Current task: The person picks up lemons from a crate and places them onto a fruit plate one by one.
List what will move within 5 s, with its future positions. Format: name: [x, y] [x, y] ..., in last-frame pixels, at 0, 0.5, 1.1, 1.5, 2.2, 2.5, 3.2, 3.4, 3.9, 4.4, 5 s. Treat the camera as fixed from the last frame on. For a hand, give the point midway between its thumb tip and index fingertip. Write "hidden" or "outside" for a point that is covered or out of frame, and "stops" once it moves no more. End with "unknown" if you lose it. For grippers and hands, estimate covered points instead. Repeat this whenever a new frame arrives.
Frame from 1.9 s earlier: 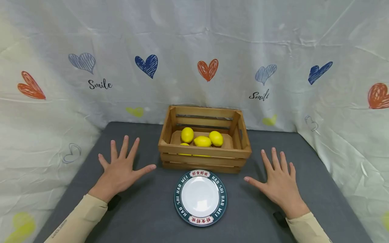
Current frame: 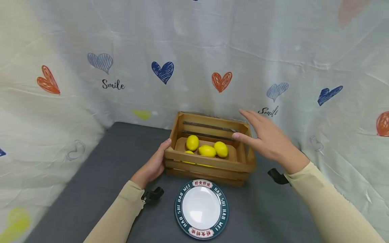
yellow lemon: [192, 142] [192, 142] [192, 142] [190, 144] [190, 145] [191, 142] [213, 139] [218, 145] [216, 171] [206, 188] [202, 195]
right hand: [235, 123] [196, 126] [185, 143] [185, 145] [186, 148] [187, 146] [206, 143] [211, 150] [210, 175] [200, 193] [197, 198]

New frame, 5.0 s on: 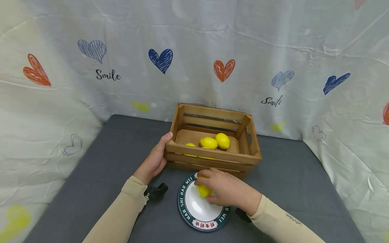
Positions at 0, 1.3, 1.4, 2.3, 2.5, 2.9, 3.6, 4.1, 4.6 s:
yellow lemon: [222, 141] [222, 141] [222, 141] [222, 142] [221, 142] [221, 142] [223, 142] [224, 136] [228, 134]
right hand: [199, 192] [205, 145] [206, 139] [215, 141] [214, 142] [215, 143] [217, 144] [218, 138] [223, 138]

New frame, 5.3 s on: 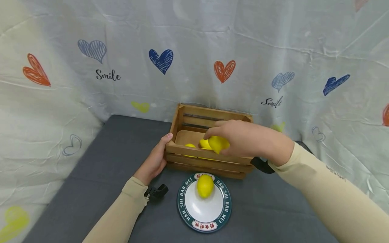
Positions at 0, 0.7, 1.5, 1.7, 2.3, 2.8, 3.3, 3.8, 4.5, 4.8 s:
yellow lemon: [219, 143] [195, 180] [191, 187] stops
right hand: [211, 149] [190, 185] [186, 192] [186, 192] [186, 192] [188, 181] [199, 141] [205, 134] [203, 144] [203, 145]

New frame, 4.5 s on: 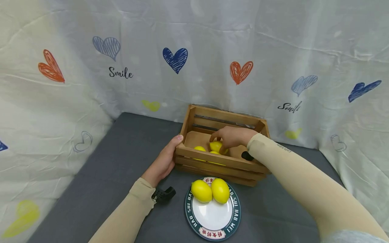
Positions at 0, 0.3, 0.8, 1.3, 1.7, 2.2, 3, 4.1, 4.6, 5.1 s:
yellow lemon: [216, 146] [216, 147] [217, 146] [224, 141] [236, 140] [248, 145] [240, 202] [231, 212] stops
right hand: [214, 147] [213, 149] [213, 148] [221, 142] [231, 143] [242, 149] [235, 206] [226, 217] [227, 192] [215, 143]

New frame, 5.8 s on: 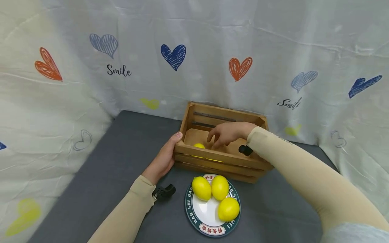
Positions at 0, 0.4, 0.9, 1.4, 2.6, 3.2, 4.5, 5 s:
yellow lemon: hidden hidden [214, 150] [217, 146] [242, 155] [209, 206] [201, 214] [203, 210]
right hand: [208, 145] [206, 151] [208, 155] [212, 147] [236, 157] [204, 208] [196, 217] [201, 170]

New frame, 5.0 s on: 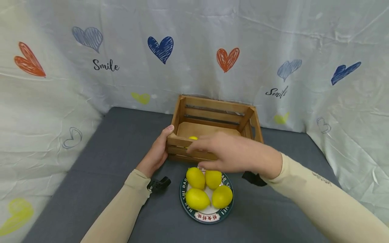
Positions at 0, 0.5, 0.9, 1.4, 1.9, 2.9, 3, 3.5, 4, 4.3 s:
yellow lemon: [193, 139] [193, 139] [193, 139] [192, 140] [192, 139] [210, 135] [214, 132] [233, 132] [237, 155] [224, 181]
right hand: [193, 161] [198, 127] [192, 136] [188, 141] [187, 145] [207, 138] [210, 137] [228, 136] [231, 160] [220, 188]

